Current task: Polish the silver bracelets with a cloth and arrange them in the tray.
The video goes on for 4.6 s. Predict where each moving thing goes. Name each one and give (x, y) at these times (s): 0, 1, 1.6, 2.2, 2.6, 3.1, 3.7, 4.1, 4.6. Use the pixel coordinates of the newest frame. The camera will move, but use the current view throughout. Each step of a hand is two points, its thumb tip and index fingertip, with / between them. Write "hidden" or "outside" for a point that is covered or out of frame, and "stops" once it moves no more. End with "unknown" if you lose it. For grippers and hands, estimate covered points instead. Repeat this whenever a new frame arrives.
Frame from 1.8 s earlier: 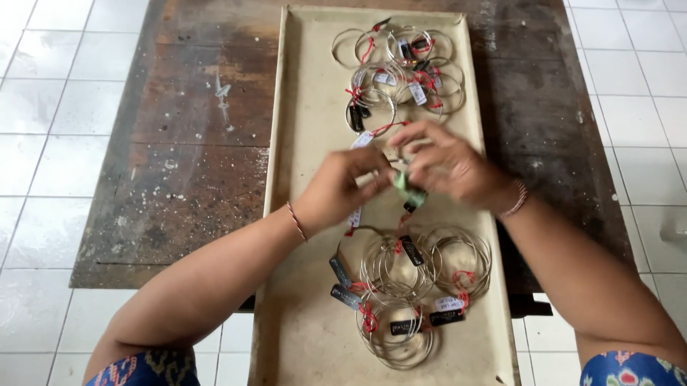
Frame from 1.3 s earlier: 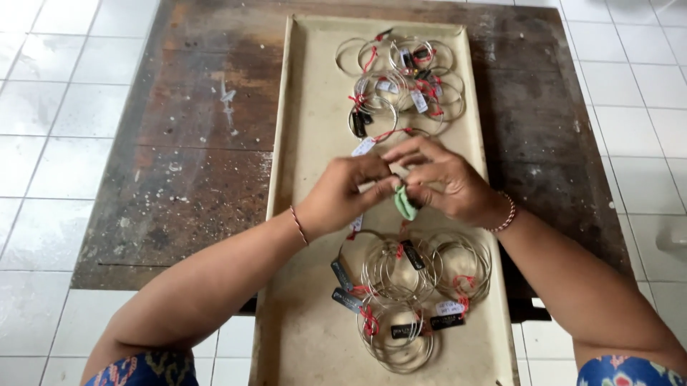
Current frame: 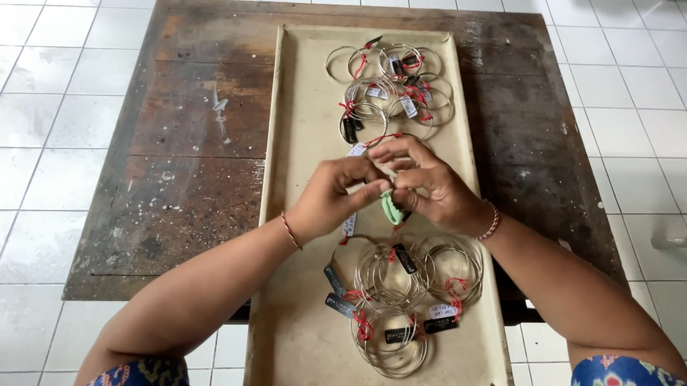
green polishing cloth: (392, 207) (404, 199) (403, 193) (414, 188) (419, 184) (413, 194) (424, 188) (400, 197) (404, 191)
silver bracelet set with tags: (385, 182) (377, 175) (383, 172) (390, 170) (391, 169) (397, 179) (399, 178) (389, 173) (389, 168)
left hand: (388, 186)/(381, 193) (363, 159)/(356, 182) (371, 157)/(366, 177) (376, 164)/(382, 182) (379, 167)/(385, 177) (389, 181)/(394, 192) (385, 177)/(393, 188) (389, 192)/(390, 190) (383, 179)/(386, 186)
right hand: (389, 197)/(397, 203) (415, 195)/(404, 196) (410, 185)/(400, 190) (424, 180)/(413, 192) (425, 174)/(412, 185) (415, 185)/(407, 195) (427, 177)/(418, 190) (399, 194)/(398, 199) (403, 185)/(404, 193)

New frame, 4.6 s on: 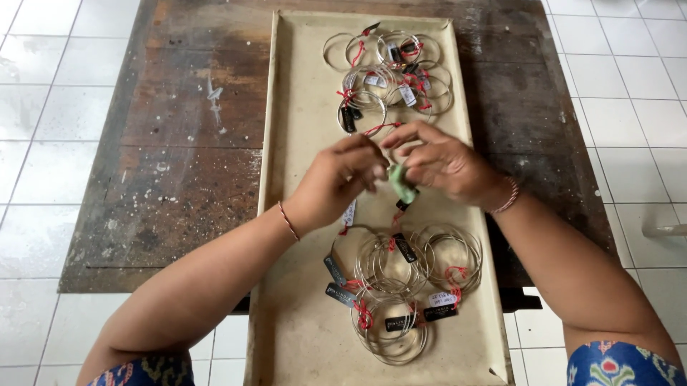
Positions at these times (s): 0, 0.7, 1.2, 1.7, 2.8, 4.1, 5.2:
green polishing cloth: (401, 182) (420, 180) (407, 181) (400, 183) (407, 182) (396, 195) (410, 182)
right hand: (401, 176)/(402, 185) (421, 167)/(417, 182) (408, 173)/(409, 180) (400, 178)/(400, 184) (409, 174)/(406, 183) (397, 189)/(400, 201) (415, 174)/(409, 176)

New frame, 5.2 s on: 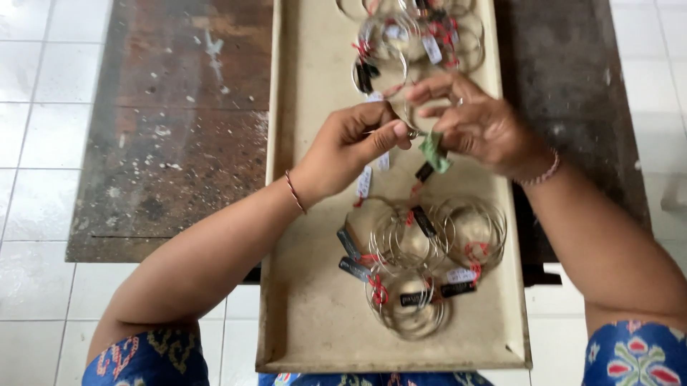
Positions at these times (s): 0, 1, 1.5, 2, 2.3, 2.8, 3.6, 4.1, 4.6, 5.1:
green polishing cloth: (434, 151) (418, 153) (411, 159) (416, 152) (413, 153) (422, 146) (417, 153) (419, 135) (416, 140) (409, 166)
silver bracelet set with tags: (412, 129) (411, 128) (411, 131) (415, 125) (413, 127) (414, 124) (406, 135) (406, 131) (400, 135) (396, 164)
long beige tray: (390, 147) (390, 147) (390, 147) (390, 147) (390, 147) (390, 147) (390, 147) (390, 147) (389, 127) (388, 145)
left hand: (405, 130)/(402, 146) (400, 131)/(405, 131) (404, 147)/(410, 139) (404, 136)/(410, 133) (405, 139)/(406, 135) (404, 136)/(401, 135) (403, 140)/(407, 145) (399, 133)/(402, 138) (281, 69)/(287, 15) (291, 64)/(297, 65)
right hand: (440, 142)/(432, 144) (426, 147)/(427, 154) (417, 154)/(422, 160) (419, 149)/(421, 155) (415, 150)/(420, 158) (430, 137)/(421, 146) (428, 145)/(417, 149) (428, 124)/(420, 134) (425, 130)/(421, 143) (421, 155)/(418, 167)

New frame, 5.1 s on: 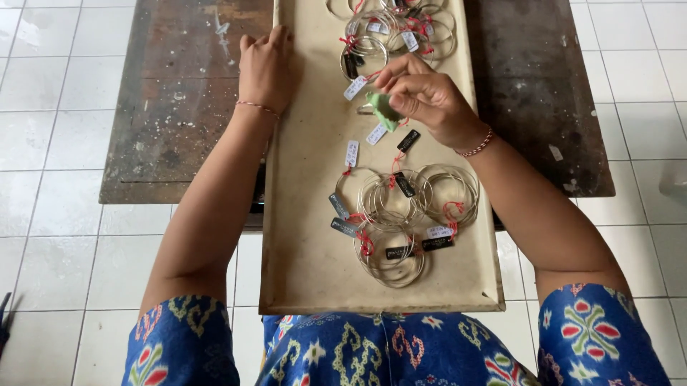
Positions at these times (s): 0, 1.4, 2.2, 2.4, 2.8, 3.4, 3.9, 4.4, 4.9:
green polishing cloth: (382, 109) (400, 40) (396, 32) (389, 58) (383, 57) (393, 66) (389, 74) (376, 88) (382, 72)
silver bracelet set with tags: (370, 108) (387, 20) (372, 12) (371, 55) (371, 54) (372, 57) (372, 58) (372, 63) (366, 55)
long beige tray: (376, 117) (364, 103) stops
left hand: (281, 39)/(286, 40) (382, 21)/(397, 14) (321, 13)/(338, 11) (364, 38)/(364, 48) (370, 46)/(351, 64) (366, 54)/(359, 70) (369, 68)/(360, 78) (370, 72)/(364, 80) (366, 54)/(361, 68)
right hand: (391, 97)/(390, 111) (411, 16)/(400, 30) (407, 17)/(395, 27) (399, 42)/(390, 55) (390, 44)/(393, 58) (398, 50)/(394, 67) (392, 68)/(388, 78) (382, 76)/(389, 90) (392, 61)/(398, 81)

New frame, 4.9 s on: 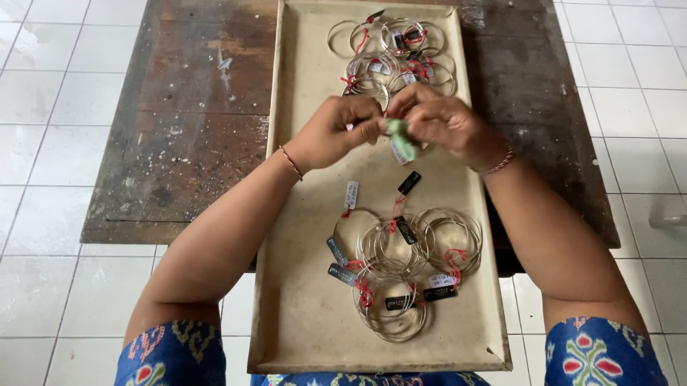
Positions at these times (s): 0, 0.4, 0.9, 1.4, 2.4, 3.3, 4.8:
green polishing cloth: (400, 139) (405, 142) (400, 149) (396, 154) (419, 153) (412, 152) (401, 164)
silver bracelet set with tags: (385, 123) (388, 130) (391, 126) (391, 131) (399, 136) (395, 132) (389, 140)
left hand: (386, 124)/(380, 134) (387, 124)/(377, 139) (389, 125)/(386, 125) (386, 138)/(389, 139) (392, 141)/(388, 145) (392, 137)/(388, 139) (389, 150)/(389, 150)
right hand: (411, 131)/(415, 148) (408, 131)/(412, 148) (408, 137)/(415, 154) (406, 144)/(415, 154) (415, 141)/(422, 159) (414, 140)/(421, 159) (408, 155)/(418, 169)

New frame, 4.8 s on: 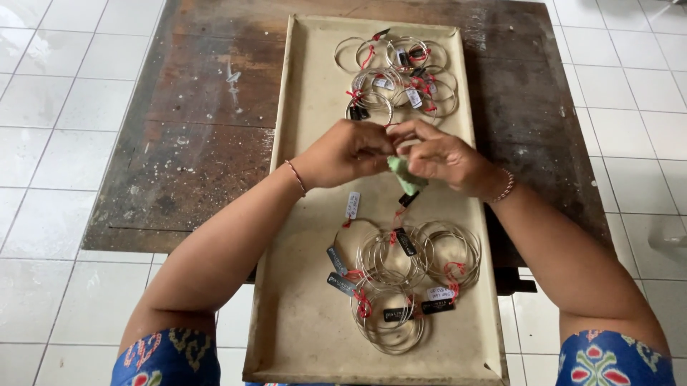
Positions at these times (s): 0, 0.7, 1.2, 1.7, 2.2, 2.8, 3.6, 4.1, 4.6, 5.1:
green polishing cloth: (405, 175) (410, 170) (404, 167) (402, 168) (398, 167) (421, 164) (404, 166) (417, 162) (421, 159) (400, 167)
silver bracelet set with tags: (393, 151) (396, 149) (394, 146) (393, 148) (389, 145) (396, 144) (396, 141) (397, 143) (399, 139) (393, 144)
left hand: (393, 162)/(393, 161) (395, 155)/(389, 158) (397, 157)/(387, 158) (394, 155)/(386, 153) (391, 152)/(384, 154) (388, 144)/(385, 152) (397, 144)/(390, 149) (389, 145)/(384, 152) (390, 142)/(387, 148) (393, 154)/(386, 155)
right hand: (412, 167)/(421, 181) (413, 160)/(422, 176) (411, 154)/(418, 173) (407, 156)/(416, 173) (405, 160)/(412, 176) (420, 155)/(423, 170) (410, 158)/(417, 174) (418, 154)/(418, 170) (419, 148)/(420, 164) (407, 159)/(410, 171)

